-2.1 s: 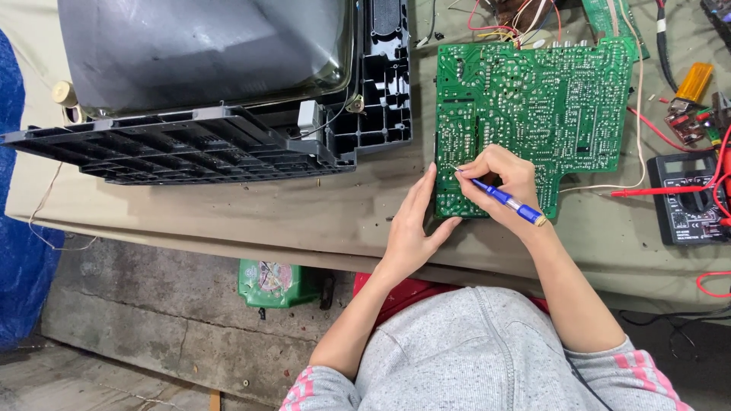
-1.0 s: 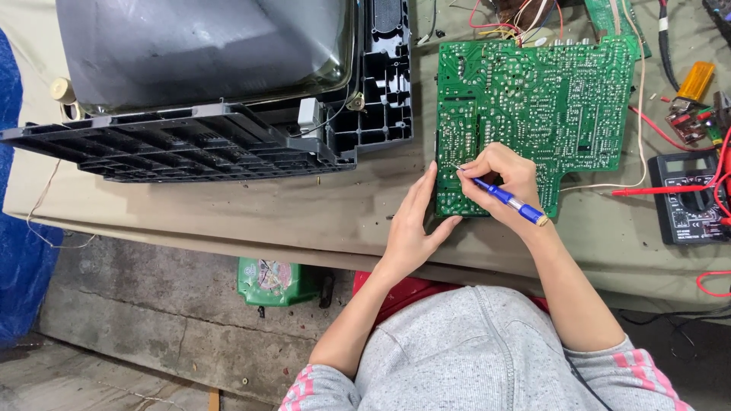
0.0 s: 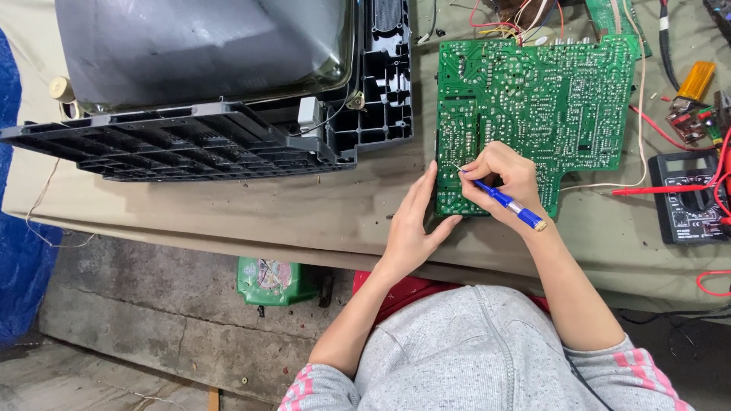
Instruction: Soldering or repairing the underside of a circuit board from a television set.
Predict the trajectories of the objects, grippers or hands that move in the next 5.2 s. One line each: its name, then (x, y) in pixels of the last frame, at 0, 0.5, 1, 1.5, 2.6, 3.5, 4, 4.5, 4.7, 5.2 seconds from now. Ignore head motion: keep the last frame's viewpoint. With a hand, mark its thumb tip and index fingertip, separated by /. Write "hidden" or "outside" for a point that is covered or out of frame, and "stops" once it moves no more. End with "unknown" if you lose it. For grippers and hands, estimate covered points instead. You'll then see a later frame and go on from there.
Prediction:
blue pen-shaped tool with metal tip: (504, 200) (510, 195) (492, 206) (488, 208) stops

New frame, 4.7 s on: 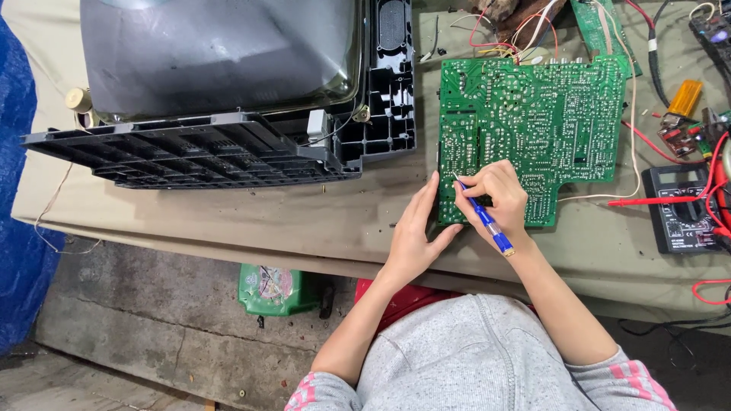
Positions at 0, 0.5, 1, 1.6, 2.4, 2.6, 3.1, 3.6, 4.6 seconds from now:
left hand: (460, 225)/(436, 172) (460, 226)/(436, 171) (459, 226)/(437, 173) (459, 226)/(435, 172) (459, 226)/(435, 171) (459, 225)/(435, 171) (462, 224)/(438, 170) (460, 224)/(437, 170) (446, 220)/(435, 171)

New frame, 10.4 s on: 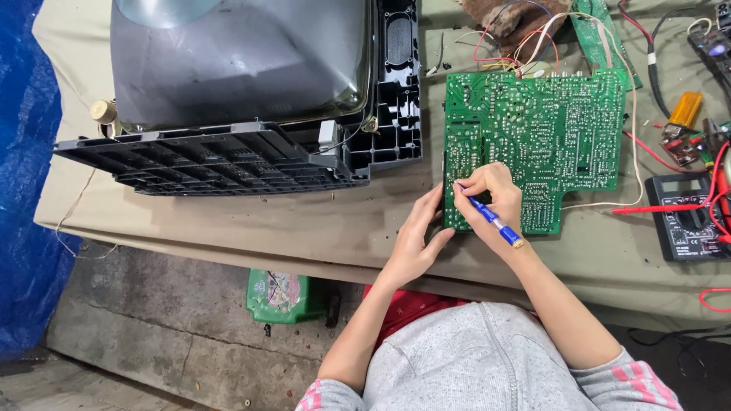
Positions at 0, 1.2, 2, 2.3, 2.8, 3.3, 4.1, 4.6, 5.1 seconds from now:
blue pen-shaped tool with metal tip: (489, 213) (512, 226) (516, 234) (519, 235) (509, 223) (484, 216) stops
left hand: (451, 228)/(441, 183) (443, 203)/(438, 178) (459, 174)/(446, 179) (448, 174)/(445, 181) (435, 177)/(435, 200) (446, 186)/(448, 160) stops
right hand: (455, 183)/(468, 197) (496, 186)/(495, 187) (498, 190)/(483, 200) (501, 198)/(484, 195) (488, 191)/(494, 190) (469, 193)/(474, 195) (467, 193)/(472, 201) stops

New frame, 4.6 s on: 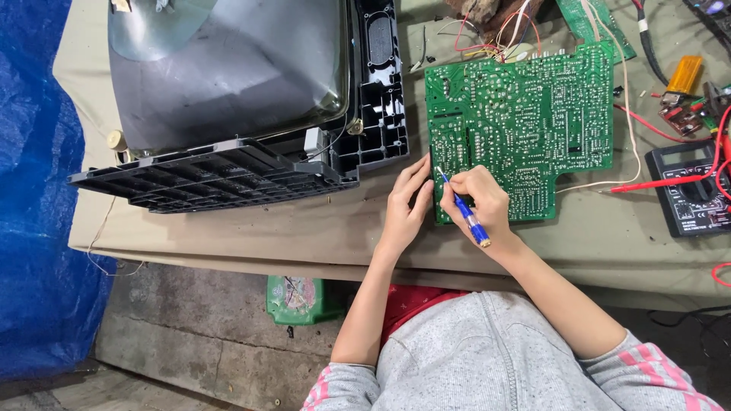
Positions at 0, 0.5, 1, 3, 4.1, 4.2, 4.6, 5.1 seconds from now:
left hand: (430, 183)/(431, 156) (430, 183)/(430, 156) (430, 184)/(430, 156) (430, 185)/(429, 155) (414, 194)/(425, 175) (402, 188)/(404, 168) (414, 175)/(417, 171) (420, 190)/(427, 165)

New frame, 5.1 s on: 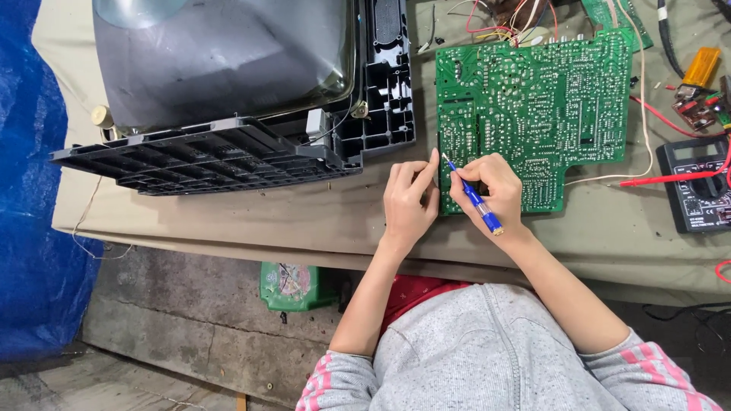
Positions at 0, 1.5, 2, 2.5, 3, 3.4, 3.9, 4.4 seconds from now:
left hand: (427, 179)/(437, 153) (427, 181)/(434, 154) (427, 182)/(435, 154) (420, 179)/(435, 146) (419, 185)/(427, 147) (415, 187)/(409, 146) (419, 181)/(423, 142) (420, 181)/(423, 143)

